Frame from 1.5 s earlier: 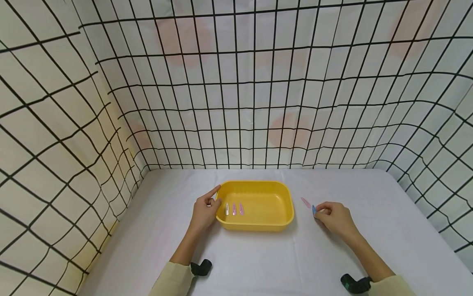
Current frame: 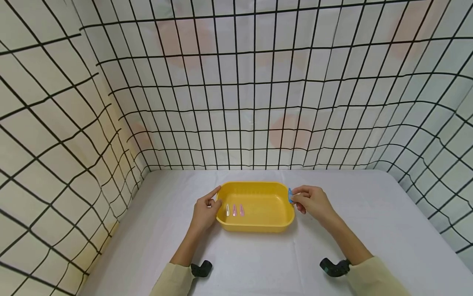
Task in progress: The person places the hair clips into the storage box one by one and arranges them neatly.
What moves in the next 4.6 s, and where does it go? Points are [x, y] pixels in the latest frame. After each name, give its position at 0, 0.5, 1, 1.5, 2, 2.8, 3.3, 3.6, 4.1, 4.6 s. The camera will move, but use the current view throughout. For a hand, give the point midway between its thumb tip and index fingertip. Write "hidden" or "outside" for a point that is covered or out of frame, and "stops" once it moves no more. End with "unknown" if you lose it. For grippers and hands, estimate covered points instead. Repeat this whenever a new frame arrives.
blue hair clip: [290, 196] [274, 196] [260, 198] [251, 203] [249, 209] stops
right hand: [294, 195] [278, 195] [264, 197] [255, 203] [253, 209] [253, 210] [255, 205] [259, 203] [274, 195] [293, 191]

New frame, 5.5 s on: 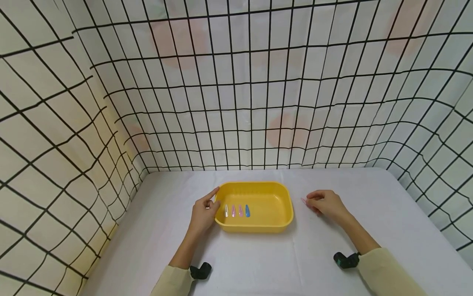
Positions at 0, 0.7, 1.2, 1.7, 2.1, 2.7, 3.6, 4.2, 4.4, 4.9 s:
pink hair clip: [305, 201] [304, 201] [305, 202] [306, 201] [307, 197] [302, 193] [279, 191] [263, 196] [260, 197] [256, 206]
right hand: [309, 199] [307, 202] [308, 203] [309, 200] [309, 195] [305, 191] [281, 191] [267, 194] [263, 196] [260, 204]

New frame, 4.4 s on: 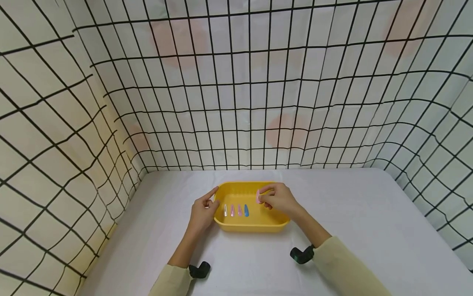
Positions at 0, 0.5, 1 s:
pink hair clip: [259, 197] [255, 206] [255, 209]
right hand: [262, 195] [259, 204] [258, 208]

